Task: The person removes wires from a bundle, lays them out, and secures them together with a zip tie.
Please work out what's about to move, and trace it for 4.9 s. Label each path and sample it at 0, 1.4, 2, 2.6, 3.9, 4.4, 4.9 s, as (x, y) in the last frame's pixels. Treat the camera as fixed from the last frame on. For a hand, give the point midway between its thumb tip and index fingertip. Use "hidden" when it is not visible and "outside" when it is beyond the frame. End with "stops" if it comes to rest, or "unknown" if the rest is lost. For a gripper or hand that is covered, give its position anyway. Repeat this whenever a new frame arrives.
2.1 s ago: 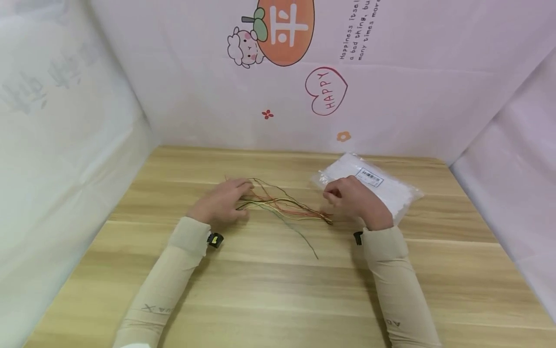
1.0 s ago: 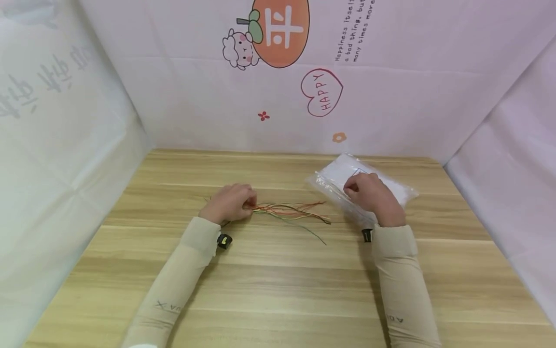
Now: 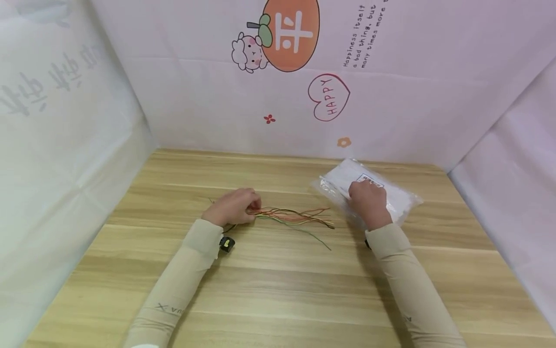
white zip tie: hidden hidden (340, 174) (328, 180) (288, 221) (277, 222) (275, 224)
right hand: (362, 200) (357, 191) (353, 182) (340, 185) (309, 228) (296, 233) (286, 235)

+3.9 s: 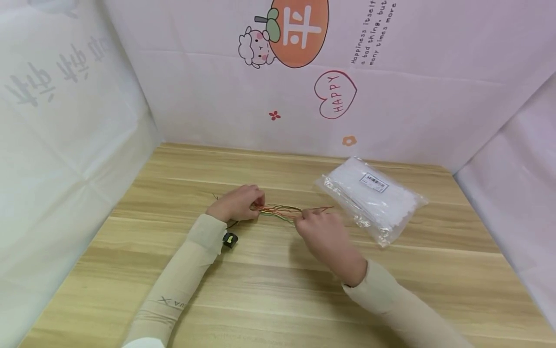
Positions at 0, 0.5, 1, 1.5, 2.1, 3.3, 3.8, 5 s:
white zip tie: (293, 218) (282, 220) (279, 222) (277, 224) hidden hidden (279, 203) (284, 208)
left hand: (266, 210) (266, 210) (265, 210) (264, 211) (265, 211) (284, 197) (286, 191) (291, 192)
right hand: (314, 226) (301, 231) (290, 233) (295, 240) (288, 233) (281, 222) (282, 233) (294, 193)

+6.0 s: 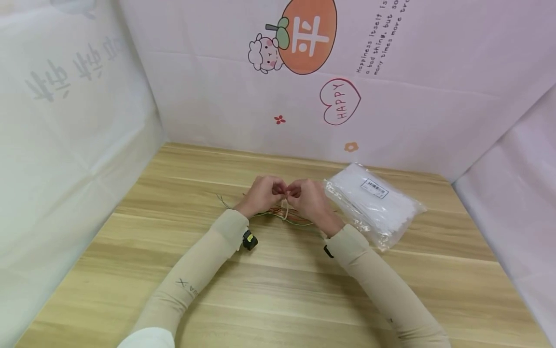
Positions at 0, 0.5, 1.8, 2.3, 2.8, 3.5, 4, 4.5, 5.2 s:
bundle of colored wires: (283, 213) (283, 212) (287, 215) (290, 215) (290, 217) (291, 216) (293, 214) (287, 208) (282, 200)
white zip tie: (287, 211) (286, 209) (290, 207) (294, 200) (292, 206) (297, 193) (297, 192) (291, 184) (284, 169)
left hand: (292, 195) (294, 191) (297, 199) (297, 209) (300, 209) (298, 215) (298, 214) (290, 212) (283, 203)
right hand: (292, 195) (291, 195) (302, 199) (306, 186) (298, 200) (306, 178) (306, 174) (298, 174) (297, 202)

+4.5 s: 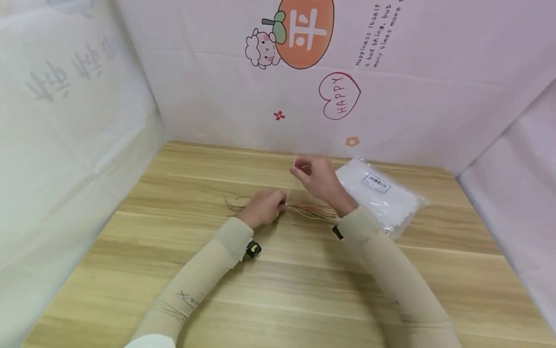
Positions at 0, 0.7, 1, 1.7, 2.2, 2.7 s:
white zip tie: (291, 181) (284, 166) (288, 174) (286, 178) (280, 184) (285, 192)
left hand: (291, 209) (283, 200) (283, 200) (269, 204) (252, 204) (263, 209)
right hand: (298, 170) (297, 199) (296, 201) (306, 207) (315, 208) (318, 214)

